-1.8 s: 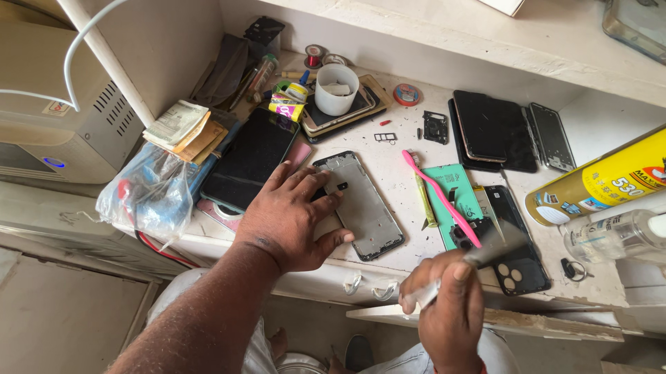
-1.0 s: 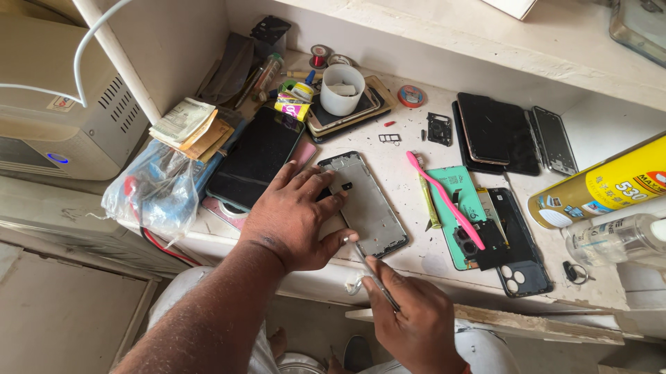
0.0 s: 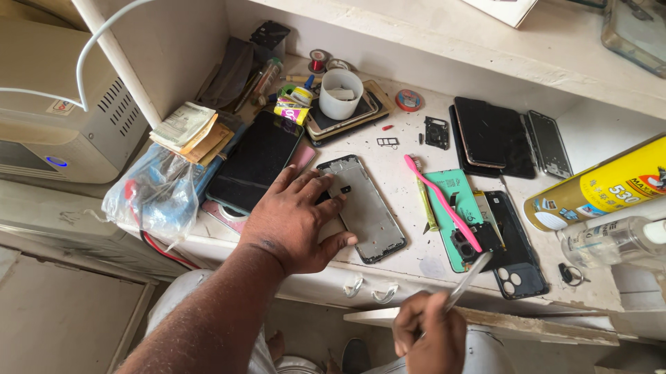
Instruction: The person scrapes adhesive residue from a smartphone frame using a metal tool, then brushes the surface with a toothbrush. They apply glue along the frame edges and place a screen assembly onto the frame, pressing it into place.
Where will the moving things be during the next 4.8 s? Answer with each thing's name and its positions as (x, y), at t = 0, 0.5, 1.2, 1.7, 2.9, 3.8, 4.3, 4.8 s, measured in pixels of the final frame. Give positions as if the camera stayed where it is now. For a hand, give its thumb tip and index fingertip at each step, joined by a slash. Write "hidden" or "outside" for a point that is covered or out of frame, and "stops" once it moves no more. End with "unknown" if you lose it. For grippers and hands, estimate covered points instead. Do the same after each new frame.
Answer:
gray smartphone frame: (362, 209) (362, 209) (362, 209) (362, 209) (362, 209) (383, 203) (330, 203) (329, 219)
thin metal scraping tool: (464, 283) (376, 275) (426, 217) (408, 203) hidden hidden (414, 186) (414, 186)
pink toothbrush: (443, 202) (443, 202) (443, 202) (443, 202) (443, 202) (443, 202) (443, 202) (448, 177)
small flat black phone part: hidden hidden hidden hidden (316, 197) (334, 196) (325, 198) (315, 200)
left hand: (352, 241)/(341, 199) (353, 241)/(342, 200) (357, 245)/(339, 198) (359, 245)/(340, 194) (294, 211)/(349, 179) (303, 195)/(328, 205) (340, 174)/(354, 197) (291, 182)/(348, 195)
right hand: (445, 299)/(406, 322) (371, 273)/(370, 253) (442, 238)/(433, 224) (416, 236)/(425, 214) (381, 194)/(386, 169) (408, 202)/(402, 204) (349, 241)/(348, 238) (451, 195)/(455, 188)

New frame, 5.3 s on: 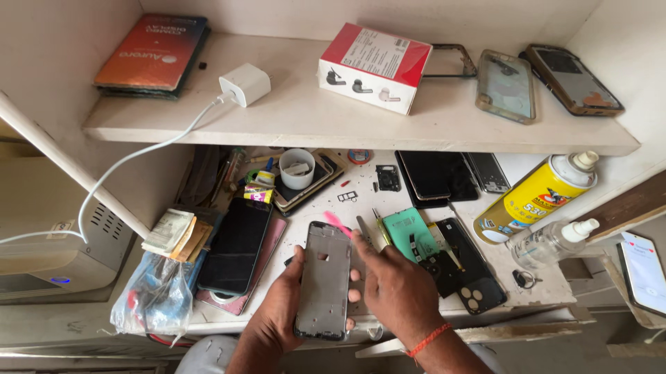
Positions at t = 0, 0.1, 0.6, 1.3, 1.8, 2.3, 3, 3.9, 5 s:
gray smartphone frame: (325, 280) (325, 284) (327, 283) (321, 278) (325, 282) (321, 274) (316, 268) (315, 267) (338, 224)
pink toothbrush: (359, 241) (349, 253) (354, 237) (366, 246) (338, 272) (333, 315) (369, 329) (351, 331) (380, 267)
left hand: (297, 245)/(344, 255) (301, 246)/(345, 264) (305, 247)/(347, 262) (293, 245)/(339, 248) (298, 247)/(345, 263) (301, 258)/(331, 250) (291, 248)/(321, 246) (287, 249)/(330, 240) (361, 251)/(356, 208)
right hand: (373, 272)/(355, 231) (360, 278)/(342, 237) (367, 268)/(352, 231) (384, 275)/(366, 240) (364, 303)/(336, 261) (366, 345)/(329, 305) (401, 370)/(371, 322) (387, 365)/(351, 325) (399, 254)/(385, 223)

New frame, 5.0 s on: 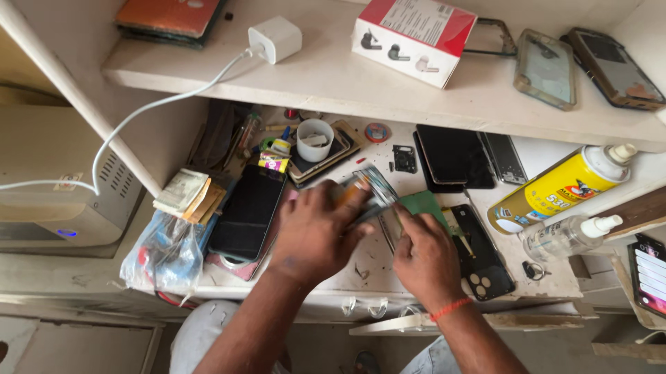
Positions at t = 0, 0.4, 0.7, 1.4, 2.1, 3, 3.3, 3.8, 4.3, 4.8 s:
gray smartphone frame: (354, 199) (328, 210) (332, 224) (304, 207) (308, 225) (311, 239) (324, 242) (329, 247) (337, 239) (365, 246)
pink toothbrush: (386, 246) (399, 221) stops
yellow glue tube: (275, 156) (275, 156) (275, 156) (275, 156) (275, 156) (275, 156) (275, 156) (274, 159) (405, 216) (401, 230)
left hand: (372, 229)/(371, 185) (306, 191)/(336, 191) (304, 202)/(348, 210) (282, 195)/(307, 192) (274, 205)/(312, 201) (280, 216)/(325, 211) (300, 222)/(340, 227) (309, 229)/(332, 225) (340, 224)/(335, 208) (351, 229)/(342, 224)
right hand: (407, 236)/(396, 204) (400, 219)/(414, 186) (344, 269)/(377, 210) (314, 302)/(319, 246) (345, 266)/(343, 263) (373, 257)/(367, 257) (353, 200)/(352, 194) (277, 167)/(276, 154) (408, 237)/(410, 224) (401, 252)/(402, 240)

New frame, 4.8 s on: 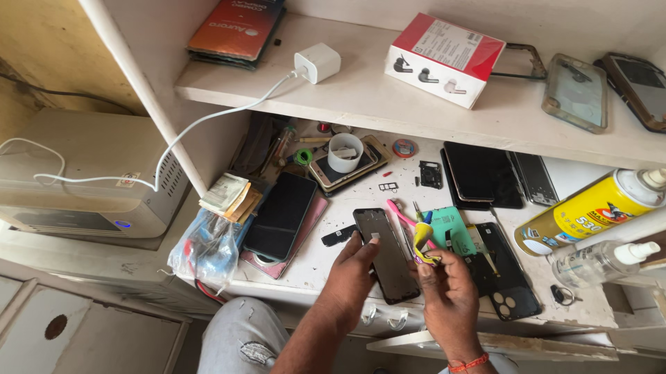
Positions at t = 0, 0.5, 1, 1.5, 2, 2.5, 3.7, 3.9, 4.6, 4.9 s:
yellow glue tube: (424, 243) (370, 259) (367, 271) (356, 274) (372, 281) (413, 284) (425, 273) (427, 271) (420, 265) (429, 262)
small blue glue cap: hidden (383, 231) (377, 238) (342, 238) (359, 251) (390, 255) hidden hidden hidden (320, 266)
left hand: (374, 240)/(365, 235) (367, 262)/(375, 270) (374, 292)/(375, 284) (355, 282)/(354, 270) (370, 288)/(379, 294) (386, 278)/(385, 298) (324, 234)/(312, 247) (322, 249)/(306, 247) (377, 249)/(351, 237) (387, 244)/(375, 235)
right hand: (423, 266)/(424, 254) (376, 301)/(373, 280) (377, 290)/(378, 293) (371, 302)/(374, 281) (386, 292)/(390, 281) (422, 287)/(404, 276) (427, 271)/(414, 269) (430, 270)/(416, 270) (422, 262)/(414, 273) (434, 257)/(425, 259)

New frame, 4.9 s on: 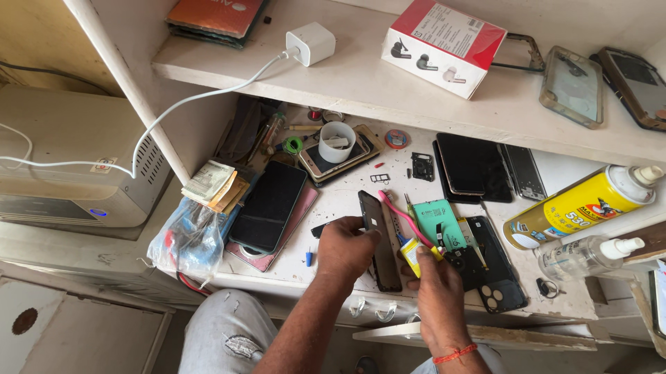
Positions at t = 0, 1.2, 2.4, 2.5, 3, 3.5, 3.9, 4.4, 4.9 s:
gray smartphone frame: (380, 241) (358, 254) (359, 267) (359, 267) (362, 267) (364, 268) stops
yellow glue tube: (418, 255) (436, 258) (399, 230) (399, 230) (399, 229) (403, 230) stops
left hand: (376, 236)/(365, 227) (333, 208)/(382, 223) (356, 222)/(389, 243) (359, 225)/(390, 244) (361, 225)/(389, 249) (364, 227)/(389, 229) (364, 227)/(386, 222) stops
right hand: (423, 250)/(413, 251) (443, 254)/(426, 251) (391, 241)/(401, 211) (392, 242)/(400, 213) (394, 241)/(401, 210) (398, 241)/(407, 209) stops

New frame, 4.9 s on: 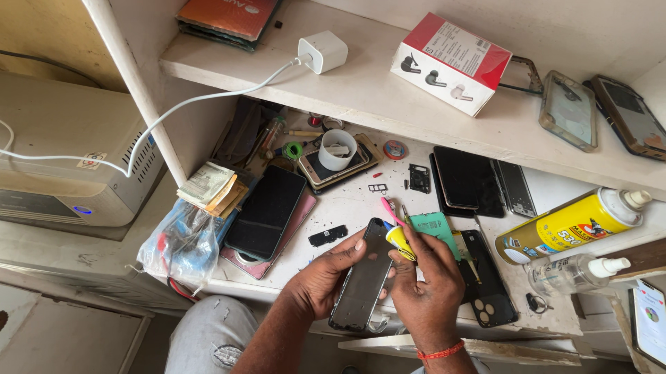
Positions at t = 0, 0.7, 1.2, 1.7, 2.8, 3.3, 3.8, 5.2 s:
yellow glue tube: (401, 242) (404, 245) (408, 246) (405, 244) (418, 249) (420, 251) (420, 251) (417, 258)
right hand: (395, 253)/(405, 223) (399, 255)/(408, 226) (407, 258)/(415, 229) (405, 256)/(410, 226) (420, 260)/(424, 234) (422, 261)/(427, 237) (420, 260)/(426, 236) (417, 267)/(423, 242)

